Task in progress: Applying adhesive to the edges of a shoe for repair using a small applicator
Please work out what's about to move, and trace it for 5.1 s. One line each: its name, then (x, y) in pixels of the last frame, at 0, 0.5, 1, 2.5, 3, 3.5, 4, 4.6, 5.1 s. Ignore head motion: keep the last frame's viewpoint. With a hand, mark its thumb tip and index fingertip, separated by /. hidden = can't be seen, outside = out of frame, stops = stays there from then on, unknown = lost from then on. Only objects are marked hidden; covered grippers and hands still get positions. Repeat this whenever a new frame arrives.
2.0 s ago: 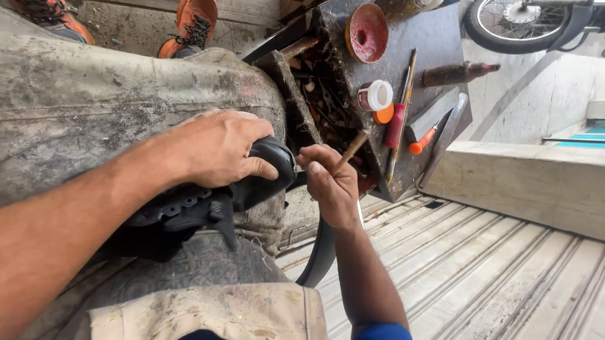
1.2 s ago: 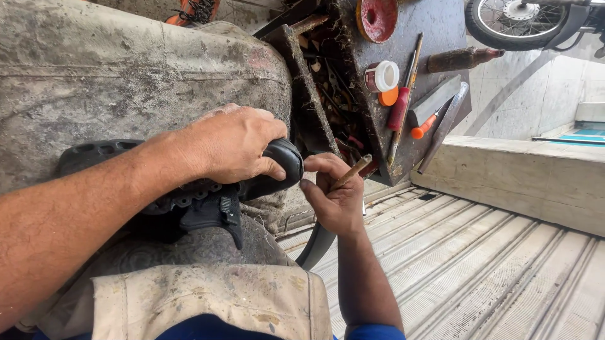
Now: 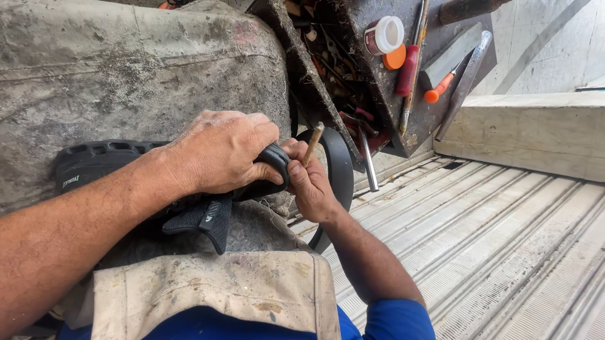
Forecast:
black shoe: (175, 189) (175, 151) (170, 151) (171, 153) (168, 156) (167, 152) (159, 136) stops
thin wooden-handled brush: (307, 156) (375, 149) (335, 143) (326, 145) (334, 146) (335, 144) (466, 102) (438, 70) (428, 71)
left hand: (287, 180)/(266, 143) (289, 90)/(255, 75) (273, 87)/(251, 71) (274, 84)/(254, 78) (270, 91)/(257, 79) (268, 89)/(256, 76) (301, 71)/(298, 32) (374, 44)/(416, 13) (376, 47)/(413, 26)
right hand: (297, 159)/(280, 155) (360, 137)/(339, 127) (307, 117)/(311, 124) (302, 117)/(304, 125) (307, 119)/(308, 127) (313, 121)/(314, 128) (443, 84)/(447, 82) (423, 47)/(428, 49) (410, 52)/(415, 56)

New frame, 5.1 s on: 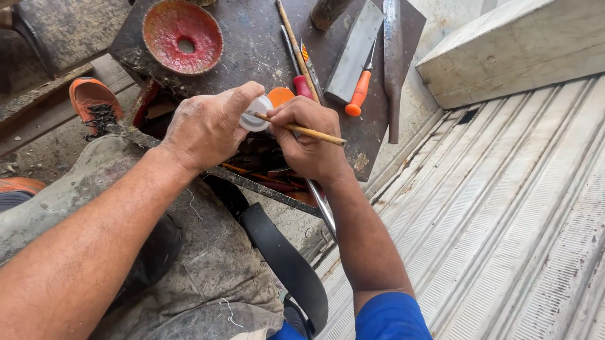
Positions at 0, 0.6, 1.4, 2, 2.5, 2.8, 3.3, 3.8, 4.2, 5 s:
black shoe: (151, 250) (151, 250) (138, 280) (139, 273) (139, 270) (142, 267) (145, 266) (147, 265) (150, 262) (153, 261)
thin wooden-handled brush: (298, 128) (331, 109) (271, 231) (250, 244) (238, 244) (229, 244) (222, 257) (215, 265) (213, 282) (202, 273)
small white adhesive jar: (255, 113) (253, 99) stops
left hand: (245, 121)/(260, 87) (227, 113)/(249, 65) (139, 252)/(133, 239) (152, 248)/(138, 242) (163, 246)/(152, 235) (163, 246)/(149, 234) (164, 246)/(149, 234) (165, 243)/(152, 231) stops
right hand: (265, 121)/(271, 125) (326, 103)/(331, 104) (240, 240)/(247, 230) (210, 247)/(221, 244) (197, 249)/(208, 247) (191, 249)/(199, 249) (183, 258)/(192, 263) (179, 262)/(185, 273) (179, 268)/(188, 287) (164, 268)/(169, 280)

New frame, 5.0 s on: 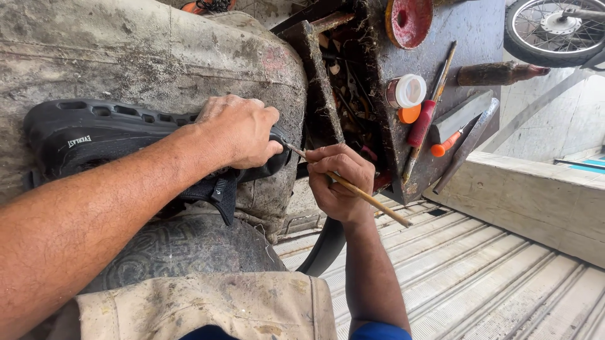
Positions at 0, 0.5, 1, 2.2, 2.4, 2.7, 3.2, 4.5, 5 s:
black shoe: (153, 144) (154, 144) (154, 143) (154, 143) (155, 143) (155, 144) (134, 231) (135, 231) (138, 226)
thin wooden-handled brush: (346, 184) (342, 182) (365, 187) (338, 178) (337, 182) (346, 190) (326, 273) (306, 249) (315, 246)
left hand: (279, 144)/(266, 124) (279, 143)/(265, 124) (278, 145)/(265, 124) (278, 144)/(264, 124) (279, 143)/(264, 124) (280, 147)/(264, 127) (255, 264)/(253, 217) (270, 268)/(250, 217) (279, 258)/(253, 208)
right hand: (308, 160)/(311, 172) (305, 155)/(307, 167) (317, 164)/(324, 171) (305, 159)/(314, 170) (305, 159)/(312, 170) (307, 171)/(313, 179) (286, 285)/(281, 220) (288, 250)/(269, 233) (292, 253)/(272, 234)

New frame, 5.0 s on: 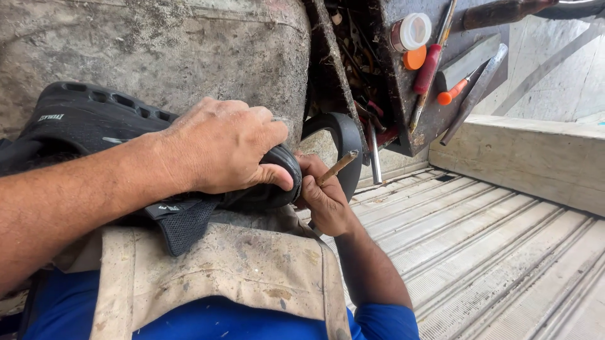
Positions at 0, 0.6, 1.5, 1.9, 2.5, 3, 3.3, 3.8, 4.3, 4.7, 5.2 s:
black shoe: (161, 156) (152, 123) (191, 115) (188, 112) (186, 111) (185, 112) (185, 111) (184, 112) (184, 97) (207, 75) (202, 82)
thin wooden-handled brush: (329, 174) (418, 201) (346, 124) (357, 112) (367, 89) (365, 83) (365, 81) (354, 100) (356, 97) (397, 109) (351, 77)
left hand: (295, 186)/(267, 143) (288, 114)/(247, 92) (278, 71)/(261, 54) (280, 75)/(262, 55) (278, 78)/(262, 56) (278, 78)/(264, 56) (278, 80)/(263, 56) (278, 78)/(261, 54) (277, 58)/(254, 39) (294, 53)/(272, 24) (279, 52)/(268, 26)
right hand: (308, 178)/(286, 168) (376, 170)/(370, 174) (315, 92)/(317, 99) (321, 88)/(324, 96) (323, 78)/(333, 84) (321, 76)/(331, 79) (319, 73)/(330, 77) (314, 76)/(318, 83) (319, 103)/(321, 101) (352, 81)/(364, 90) (317, 49)/(319, 55)

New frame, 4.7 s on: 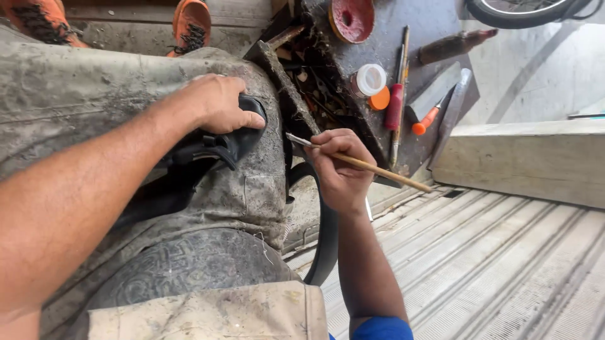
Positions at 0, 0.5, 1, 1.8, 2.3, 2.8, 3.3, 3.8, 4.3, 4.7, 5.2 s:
thin wooden-handled brush: (359, 163) (312, 141) (311, 142) (322, 145) (312, 133) (295, 73) (468, 156) (436, 144) (410, 115) (411, 111) (423, 130)
left hand: (262, 126)/(241, 103) (251, 125)/(238, 105) (251, 126)/(238, 104) (252, 125)/(240, 102) (254, 127)/(240, 104) (259, 129)/(243, 106) (282, 107)/(269, 68) (360, 89)/(380, 68) (371, 87)/(390, 82) (371, 90)/(394, 80) (357, 65)/(384, 42)
right hand: (313, 145)/(325, 152) (277, 123)/(279, 129) (280, 129)/(277, 134) (284, 129)/(282, 134) (277, 117)/(278, 122) (270, 104)/(284, 90) (450, 134)/(431, 138) (420, 125)/(421, 124) (393, 98)/(397, 102) (397, 96)/(400, 99) (426, 129)/(429, 129)

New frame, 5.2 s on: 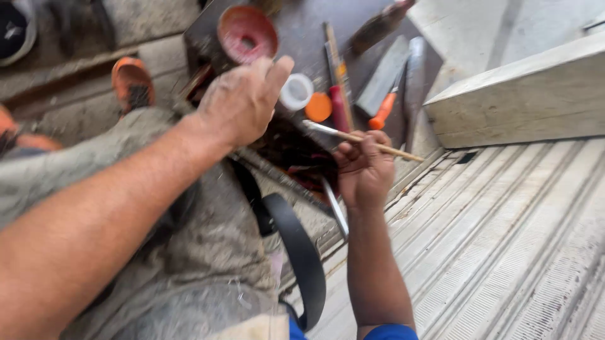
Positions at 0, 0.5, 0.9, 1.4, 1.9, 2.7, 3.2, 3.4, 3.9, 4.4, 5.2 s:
black shoe: (170, 217) (104, 255) (107, 250) (106, 247) (69, 277) (115, 261) (128, 258) (124, 260) (128, 259) stops
thin wooden-handled brush: (364, 142) (287, 213) (254, 211) (253, 198) (215, 152) (238, 175) (208, 170) (202, 177) (208, 176) (207, 185) (199, 185)
left hand: (264, 96)/(283, 66) (191, 190)/(162, 153) (185, 185)/(166, 161) (178, 182)/(167, 160) (163, 183)/(150, 167) (158, 160)/(151, 144) (171, 157)/(160, 145) (169, 156)/(156, 145) (170, 158)/(158, 147) stops
right hand: (367, 140)/(371, 139) (257, 209)/(262, 209) (219, 202)/(223, 207) (221, 196)/(216, 200) (192, 177)/(193, 154) (193, 174)/(201, 173) (166, 166)/(174, 168) (162, 168)/(167, 174) (178, 167)/(179, 177) (178, 173)/(178, 185) (160, 173)/(164, 181)

